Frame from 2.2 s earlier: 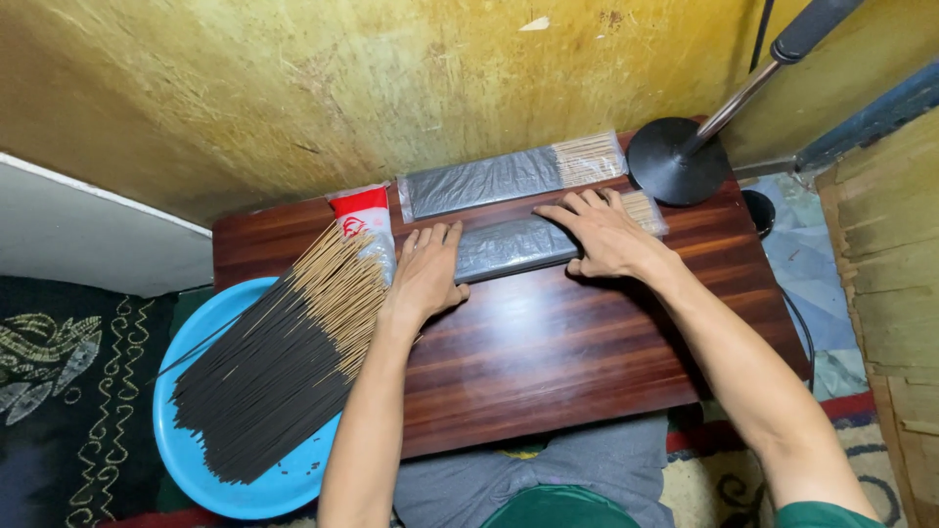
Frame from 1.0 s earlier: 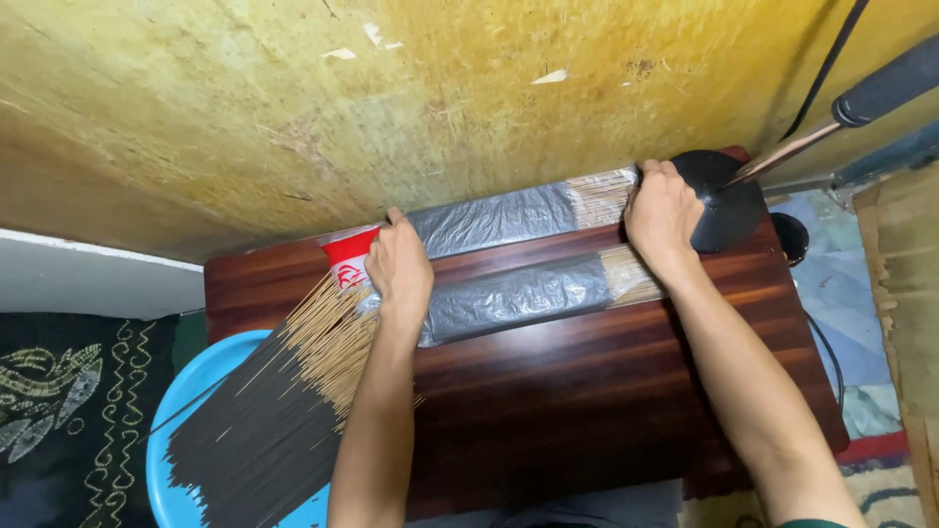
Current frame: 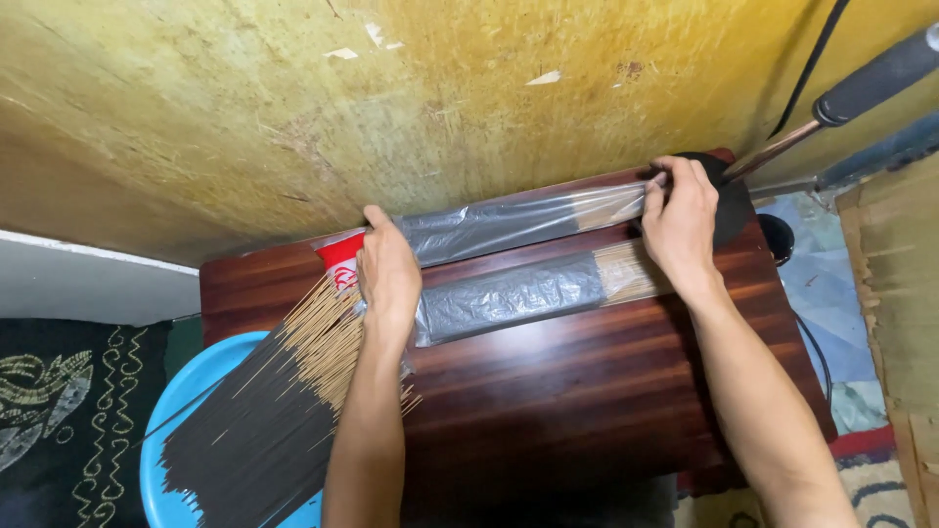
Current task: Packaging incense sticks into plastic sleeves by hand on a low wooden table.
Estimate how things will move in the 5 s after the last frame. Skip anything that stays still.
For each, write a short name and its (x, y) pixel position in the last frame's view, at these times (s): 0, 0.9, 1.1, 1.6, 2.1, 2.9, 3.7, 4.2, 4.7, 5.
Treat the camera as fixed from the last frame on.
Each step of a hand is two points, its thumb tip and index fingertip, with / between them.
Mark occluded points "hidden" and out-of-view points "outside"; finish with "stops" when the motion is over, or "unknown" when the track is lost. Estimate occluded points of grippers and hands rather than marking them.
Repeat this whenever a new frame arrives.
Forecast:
plastic sleeve of incense sticks: (521, 221) (593, 410) (592, 440) (599, 448) (591, 421) stops
left hand: (385, 245)/(384, 226) (443, 422)/(430, 414) (444, 457)/(430, 447) (534, 476)/(508, 428) (541, 475)/(504, 417) (530, 467)/(511, 428) (532, 471)/(515, 430) (533, 466)/(513, 422) stops
right hand: (652, 186)/(654, 166) (764, 378)/(774, 350) (746, 404)/(762, 377) (580, 450)/(586, 407) (541, 462)/(563, 407) (533, 456)/(554, 417) (538, 458)/(564, 423) (533, 465)/(551, 423) (536, 469)/(553, 421) (531, 473)/(555, 424)

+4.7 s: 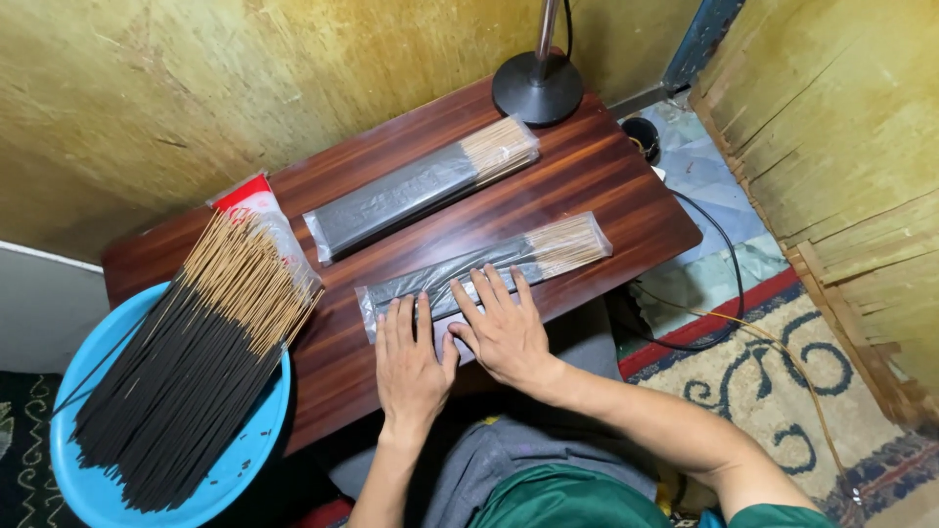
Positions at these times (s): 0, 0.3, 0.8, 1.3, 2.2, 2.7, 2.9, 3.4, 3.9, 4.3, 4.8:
right hand: (448, 325)/(453, 282) (444, 329)/(456, 285) (444, 329)/(449, 290) (446, 326)/(454, 287) (449, 326)/(459, 283) (473, 313)/(491, 276) (454, 330)/(465, 291) (460, 327)/(467, 289) (463, 324)/(469, 292) (468, 319)/(483, 276) (459, 318)/(472, 272)

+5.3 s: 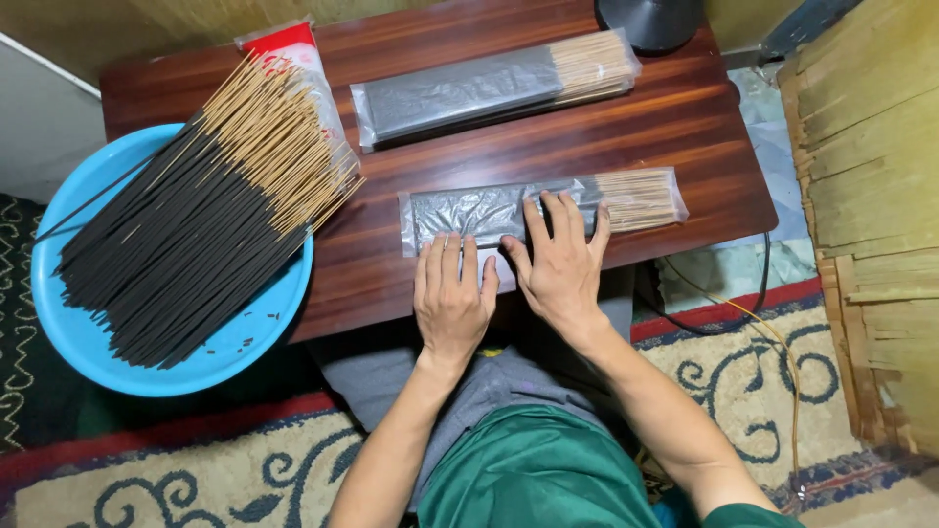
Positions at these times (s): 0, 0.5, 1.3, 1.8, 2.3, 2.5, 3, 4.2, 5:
left hand: (491, 255)/(471, 237) (493, 252)/(471, 210) (500, 264)/(473, 212) (503, 263)/(474, 214) (502, 264)/(475, 209) (502, 265)/(485, 210) (498, 264)/(493, 221) (497, 259)/(485, 213) (499, 259)/(485, 199)
right hand: (498, 238)/(525, 200) (500, 241)/(527, 198) (489, 240)/(514, 194) (490, 234)/(510, 194) (495, 241)/(515, 190) (503, 243)/(529, 195) (495, 257)/(511, 222) (520, 262)/(551, 218) (524, 260)/(555, 218)

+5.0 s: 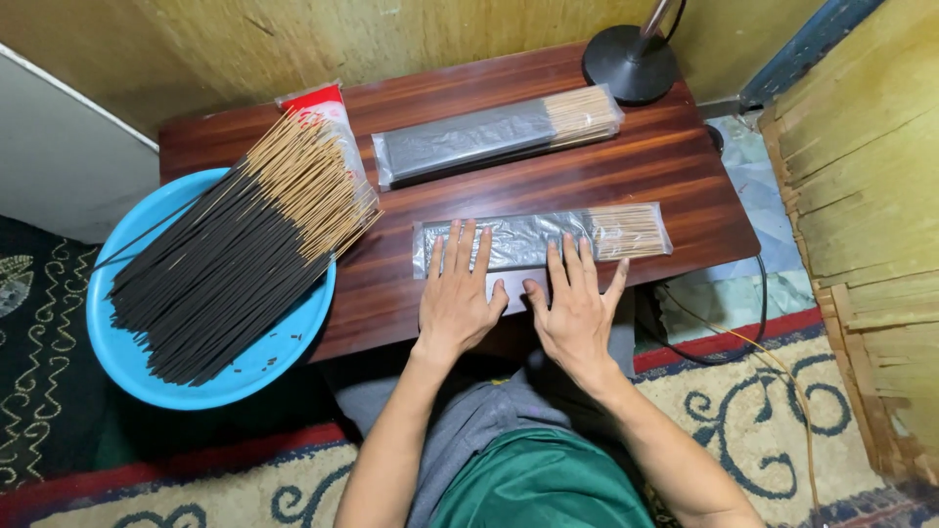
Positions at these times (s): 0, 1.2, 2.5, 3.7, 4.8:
left hand: (500, 284)/(486, 230) (501, 286)/(482, 234) (498, 285)/(440, 229) (505, 284)/(486, 230) (506, 284)/(506, 236)
right hand: (522, 283)/(550, 245) (484, 261)/(488, 226) (486, 268)/(486, 228) (498, 289)/(519, 244) (506, 281)/(537, 233)

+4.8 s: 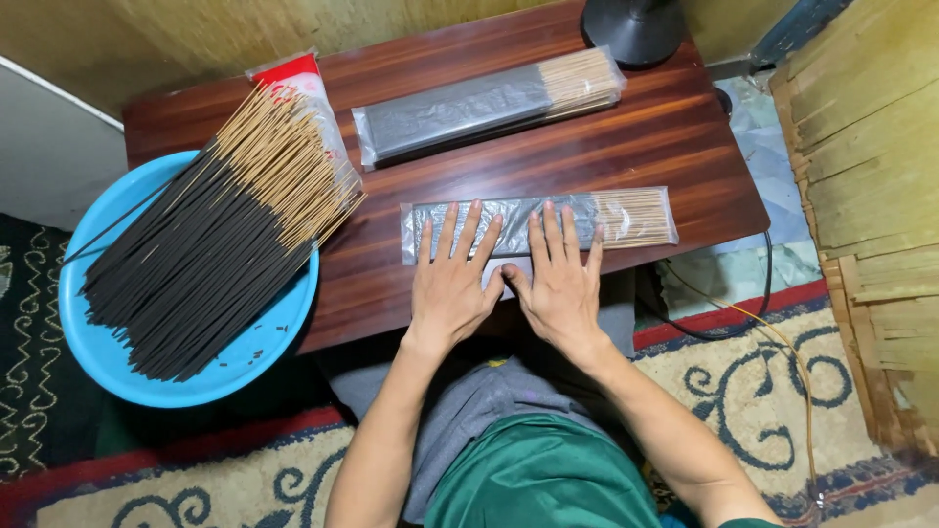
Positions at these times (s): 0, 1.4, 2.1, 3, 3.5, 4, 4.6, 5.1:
left hand: (500, 269)/(499, 218) (506, 275)/(516, 232) (514, 276)/(517, 237) (524, 281)/(522, 237) (537, 280)/(528, 226) stops
right hand: (499, 267)/(532, 214) (494, 287)/(518, 237) (522, 273)/(550, 232) (544, 259)/(569, 228) (530, 265)/(554, 225) (530, 258)/(562, 221) (529, 263)/(563, 222) (539, 258)/(569, 213)

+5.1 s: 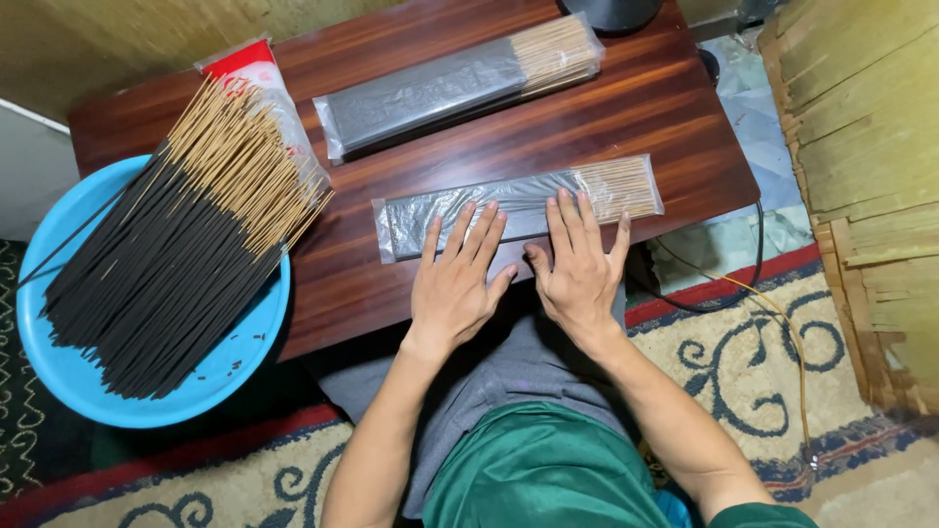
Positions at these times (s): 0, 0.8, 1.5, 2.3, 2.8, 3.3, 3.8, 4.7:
left hand: (517, 267)/(503, 212) (509, 269)/(503, 212) (477, 255)/(446, 205) (573, 255)/(532, 192) (586, 240)/(570, 185) stops
right hand: (519, 248)/(549, 198) (493, 254)/(516, 199) (503, 250)/(535, 193) (567, 226)/(598, 172) (626, 201)/(670, 162) (611, 206)/(663, 160) (606, 200)/(664, 152) (607, 195)/(674, 146)

